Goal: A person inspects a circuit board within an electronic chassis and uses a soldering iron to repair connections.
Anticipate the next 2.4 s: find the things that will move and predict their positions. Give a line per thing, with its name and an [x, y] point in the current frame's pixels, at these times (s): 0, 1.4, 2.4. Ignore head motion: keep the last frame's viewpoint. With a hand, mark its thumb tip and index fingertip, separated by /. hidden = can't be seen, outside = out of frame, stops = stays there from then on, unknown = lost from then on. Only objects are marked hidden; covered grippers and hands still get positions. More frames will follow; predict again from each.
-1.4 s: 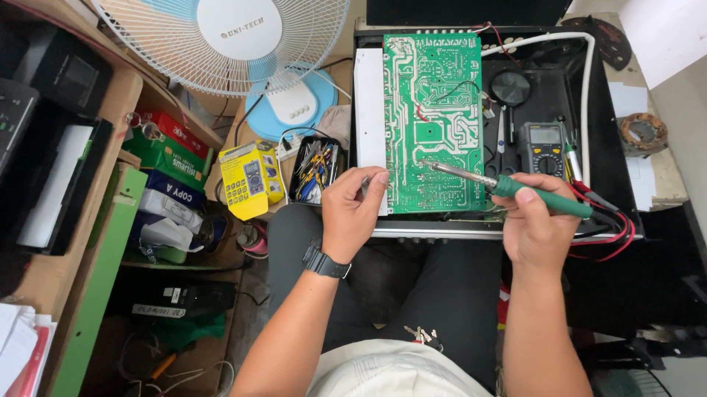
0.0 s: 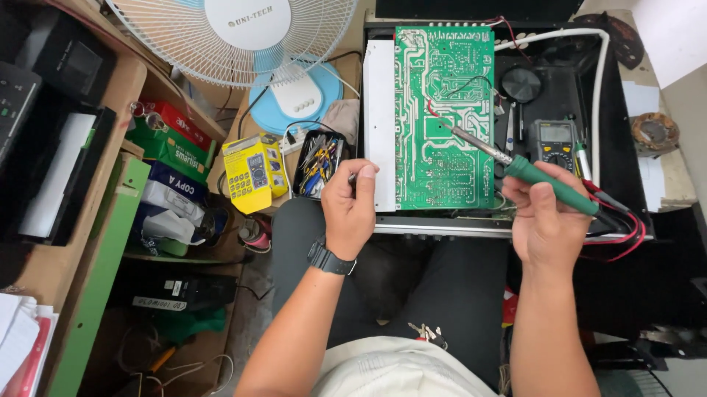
green-handled soldering iron: [518, 168] [463, 174] [455, 176]
small coil of solder wire: [353, 180] [402, 212] [373, 192]
left hand: [368, 170]/[375, 172] [403, 203]/[412, 181] [379, 185]/[379, 181]
right hand: [539, 185]/[541, 164] [431, 198]/[441, 205] [430, 204]/[443, 208]

